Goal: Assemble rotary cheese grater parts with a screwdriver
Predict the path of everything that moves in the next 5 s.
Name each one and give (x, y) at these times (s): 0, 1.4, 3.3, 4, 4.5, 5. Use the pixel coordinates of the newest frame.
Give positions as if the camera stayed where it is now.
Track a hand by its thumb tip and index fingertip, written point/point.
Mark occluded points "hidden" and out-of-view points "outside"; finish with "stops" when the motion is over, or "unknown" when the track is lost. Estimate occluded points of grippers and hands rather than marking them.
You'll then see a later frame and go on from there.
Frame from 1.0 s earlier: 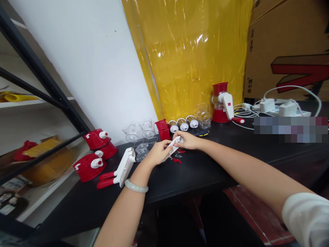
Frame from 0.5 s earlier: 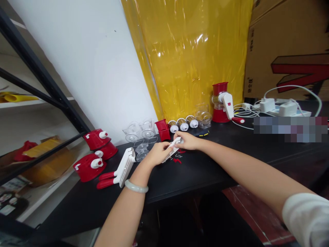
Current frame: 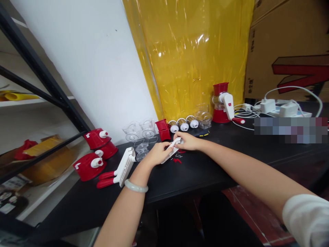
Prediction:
white crank handle with red grip: (171, 149) (120, 137) (127, 156) (125, 156) (124, 156) (125, 153)
left hand: (173, 147)/(175, 147) (122, 142)/(118, 142) (132, 162)/(123, 149) (132, 166)/(124, 163) (130, 169)/(122, 160) (135, 154)/(116, 139)
right hand: (176, 146)/(175, 141) (174, 136)/(174, 131) (174, 138)/(175, 139) stops

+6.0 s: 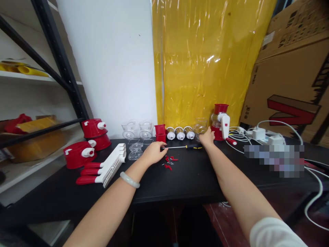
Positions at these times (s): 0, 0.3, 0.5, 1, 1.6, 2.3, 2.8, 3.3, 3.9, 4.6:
clear plastic grater housing: (201, 129) (201, 130) (201, 129) (208, 124) (175, 134) (170, 135) (175, 132) (166, 127) (168, 131) (163, 130)
left hand: (168, 148)/(168, 145) (167, 148)/(168, 145) (168, 148)/(169, 145) (168, 148)/(168, 145) (174, 147)/(163, 130) (172, 145)/(162, 129) (178, 146)/(162, 132) (172, 143)/(158, 125) (172, 143)/(161, 126) (167, 140)/(158, 129)
right hand: (200, 134)/(209, 127) (198, 132)/(207, 127) (198, 135)/(208, 128) (202, 129)/(213, 124) (186, 127)/(177, 131) (181, 129)/(171, 143) (185, 129)/(171, 138) (175, 134)/(158, 146) (179, 132)/(163, 155) (177, 134)/(179, 139)

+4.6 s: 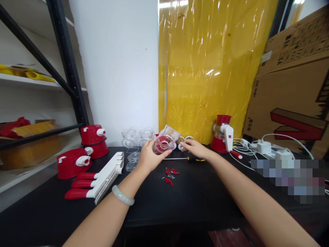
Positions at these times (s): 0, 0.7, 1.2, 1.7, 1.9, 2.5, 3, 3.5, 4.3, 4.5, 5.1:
clear plastic grater housing: (166, 140) (157, 138) (165, 148) (169, 153) (170, 152) (171, 154) stops
black and yellow screwdriver: (188, 158) (196, 152) (214, 138) (213, 142) (212, 143) (210, 144) (209, 144) stops
left hand: (169, 151)/(160, 139) (162, 147)/(158, 141) (164, 157)/(159, 146) (167, 162)/(162, 149) (167, 161)/(162, 149) (168, 164)/(165, 150) stops
right hand: (180, 144)/(181, 150) (202, 148)/(203, 147) (227, 134)/(231, 136) unknown

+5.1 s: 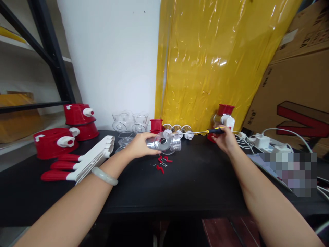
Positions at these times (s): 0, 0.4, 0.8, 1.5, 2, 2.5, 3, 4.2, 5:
right hand: (219, 127)/(221, 127) (220, 124)/(223, 124) (231, 120)/(223, 128) (222, 127)/(224, 124) (225, 122)/(227, 127) (232, 122)/(227, 126) (226, 126)/(224, 126) stops

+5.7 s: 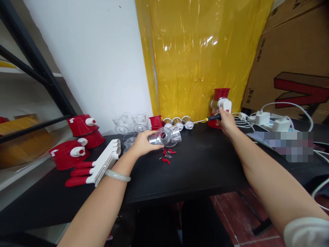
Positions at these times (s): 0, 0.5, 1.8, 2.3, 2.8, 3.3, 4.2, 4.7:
right hand: (219, 106)/(220, 114) (220, 107)/(220, 113) (228, 105)/(221, 112) (222, 106)/(220, 113) (219, 107)/(219, 114) (216, 108)/(219, 114) (222, 108)/(224, 113) (222, 109)/(223, 113)

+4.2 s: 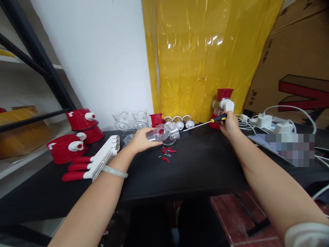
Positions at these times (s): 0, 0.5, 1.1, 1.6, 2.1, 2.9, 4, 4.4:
right hand: (224, 109)/(226, 114) (224, 110)/(225, 114) (221, 109)/(222, 114) (218, 108)/(219, 115) (220, 107)/(217, 114) (217, 107)/(218, 112) (217, 110)/(219, 109) (223, 105)/(219, 112)

